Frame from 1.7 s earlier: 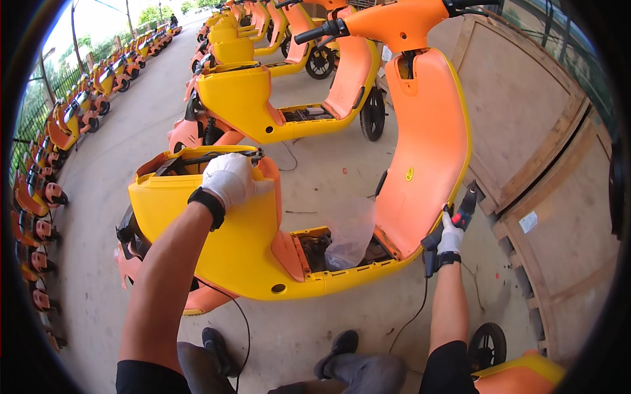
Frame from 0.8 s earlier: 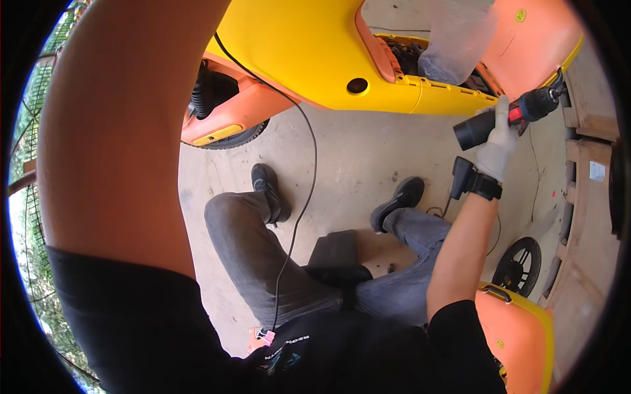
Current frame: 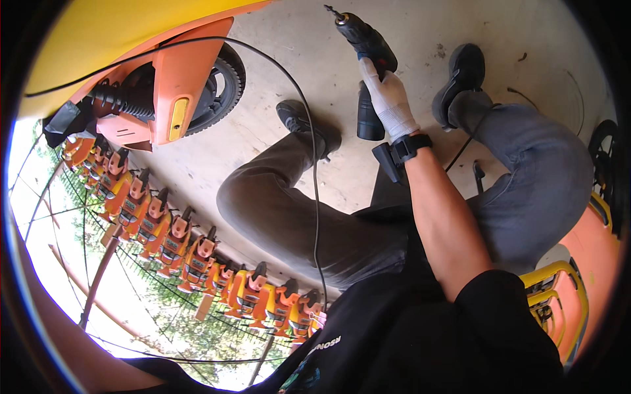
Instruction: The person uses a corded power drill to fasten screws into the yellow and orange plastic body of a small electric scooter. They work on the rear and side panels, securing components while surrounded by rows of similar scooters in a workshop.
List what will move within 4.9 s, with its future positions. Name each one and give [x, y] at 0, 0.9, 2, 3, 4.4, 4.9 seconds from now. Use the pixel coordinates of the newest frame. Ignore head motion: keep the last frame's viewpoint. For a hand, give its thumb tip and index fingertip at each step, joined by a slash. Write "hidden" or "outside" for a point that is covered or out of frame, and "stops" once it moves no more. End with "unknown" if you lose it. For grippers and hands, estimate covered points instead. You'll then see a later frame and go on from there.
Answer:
black and teal power drill: [371, 54] [317, 62] [301, 62] [299, 61] [314, 52] [313, 58]
small black screw: [328, 8] [262, 20] [245, 17] [242, 15] hidden hidden
right hand: [362, 62]/[369, 87] [307, 71]/[316, 95] [290, 82]/[285, 72] [288, 92]/[281, 76] [298, 73]/[320, 83] [298, 84]/[309, 87]

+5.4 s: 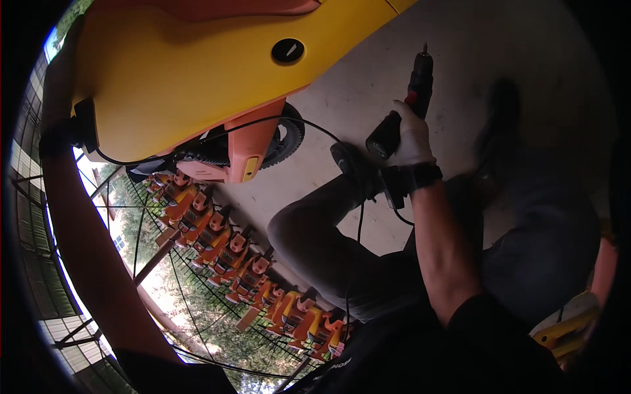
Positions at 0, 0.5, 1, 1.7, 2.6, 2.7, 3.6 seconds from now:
black and teal power drill: [416, 97] [503, 47] [556, 62] hidden hidden hidden hidden
clear plastic bag of screws: hidden outside outside [350, 15] outside outside [424, 16]
left hand: [92, 35]/[94, 22] [104, 108]/[101, 80] [194, 140]/[189, 143] [220, 168]/[243, 140] outside outside [442, 27]/[442, 13]
right hand: [394, 102]/[395, 107] [469, 32]/[460, 39] [429, 69]/[439, 62] unknown

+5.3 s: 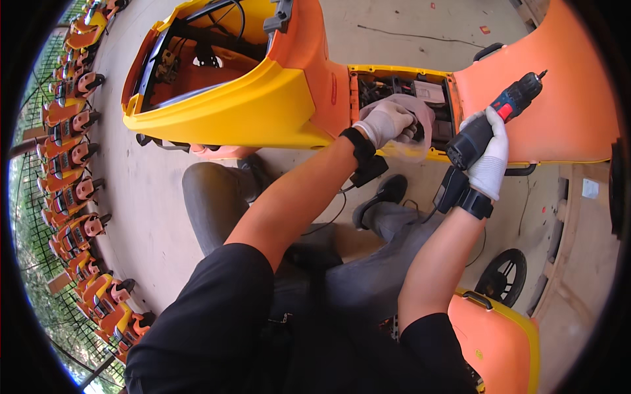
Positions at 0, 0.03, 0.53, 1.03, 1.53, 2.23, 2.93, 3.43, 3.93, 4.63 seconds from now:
black and teal power drill: [503, 111] [503, 112] [501, 110] [501, 111] [501, 109] [498, 107] [487, 103] [502, 97] [490, 192] [491, 262]
left hand: [412, 115]/[416, 119] [411, 116]/[415, 121] [404, 120]/[413, 123] [400, 119]/[405, 124] [416, 121]/[413, 123] [377, 100]/[398, 123] [360, 185]/[373, 190] [305, 227]/[302, 246] [147, 244]/[163, 276] [50, 228]/[57, 229]
right hand: [488, 107]/[481, 113] [489, 107]/[482, 113] [488, 106]/[482, 112] [488, 106]/[482, 111] [490, 106]/[485, 111] [487, 104]/[481, 110] [477, 106]/[470, 113] [487, 108]/[496, 117] [488, 225]/[501, 213] [464, 302]/[483, 288]

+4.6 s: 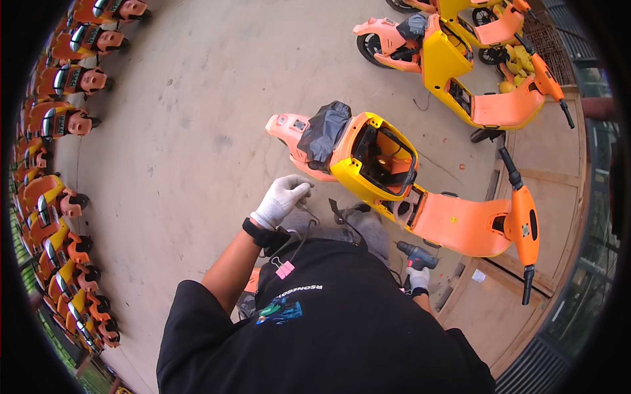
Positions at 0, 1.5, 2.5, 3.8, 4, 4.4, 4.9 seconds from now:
black and teal power drill: [418, 257] hidden [275, 249] [238, 199] [256, 213] [318, 240] [384, 226]
left hand: [307, 184]/[311, 188] [260, 73]/[255, 83] [227, 106]/[224, 111] [316, 49]/[313, 52] [319, 61]/[314, 65] [376, 94]/[369, 98] [414, 127]/[406, 130]
right hand: [408, 267]/[413, 266] [245, 242]/[246, 249] [253, 239]/[250, 240] [225, 183]/[221, 185] [244, 196]/[239, 203] [310, 223]/[309, 228] [372, 203]/[378, 211]

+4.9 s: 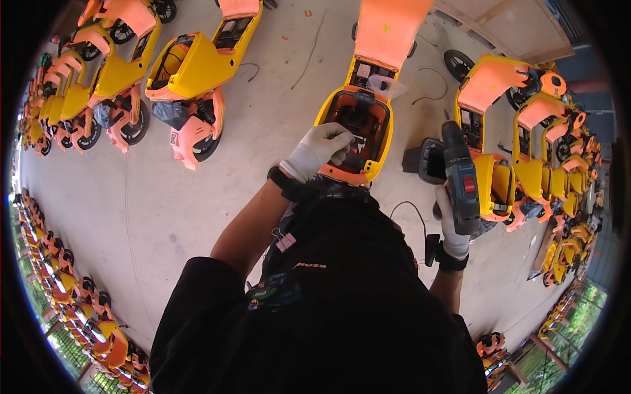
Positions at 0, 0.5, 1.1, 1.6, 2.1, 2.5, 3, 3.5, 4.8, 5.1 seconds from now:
black and teal power drill: [461, 182] [435, 191] [429, 184] [432, 180] [423, 188] [393, 192] [414, 197] [415, 204] [412, 203] [410, 200]
small black screw: [354, 137] [370, 140] [374, 138] [379, 130] [371, 145] [341, 151] [365, 155] stops
left hand: [349, 136]/[351, 142] [361, 138]/[369, 138] [367, 127]/[373, 134] [373, 119]/[374, 132] [368, 133]/[365, 148] [341, 145]/[337, 160] [357, 142]/[362, 151] [364, 145]/[368, 158] [361, 152]/[363, 160] [361, 150]/[366, 157]
right hand: [441, 192]/[448, 185] [417, 205]/[421, 194] [413, 203]/[418, 188] [416, 197]/[424, 182] [415, 205]/[420, 185] [391, 206]/[390, 189] [409, 211]/[410, 196] [402, 218]/[408, 201] [402, 221]/[402, 206] [402, 217]/[403, 203]

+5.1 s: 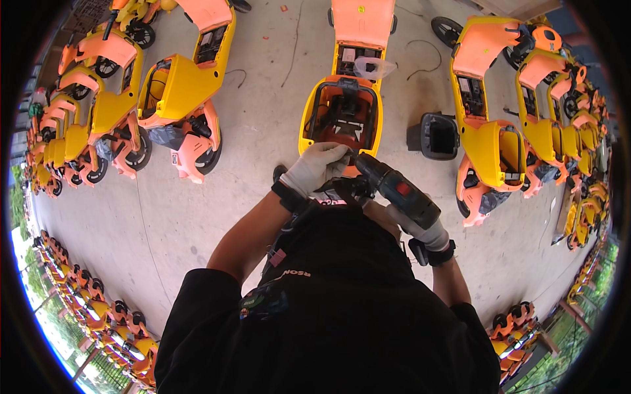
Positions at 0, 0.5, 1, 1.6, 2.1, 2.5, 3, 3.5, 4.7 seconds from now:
black and teal power drill: [399, 191] [379, 204] [379, 190] [385, 177] [385, 168] [386, 160] stops
small black screw: [351, 153] [352, 173] [359, 171] hidden hidden hidden hidden hidden hidden
left hand: [343, 145]/[350, 151] [348, 167]/[352, 172] [356, 171]/[359, 175] [360, 165]/[357, 165] unknown
right hand: [393, 211]/[392, 195] [385, 217]/[384, 202] [380, 204]/[382, 192] [386, 192]/[386, 186] [387, 183]/[385, 175] [391, 179]/[387, 172] stops

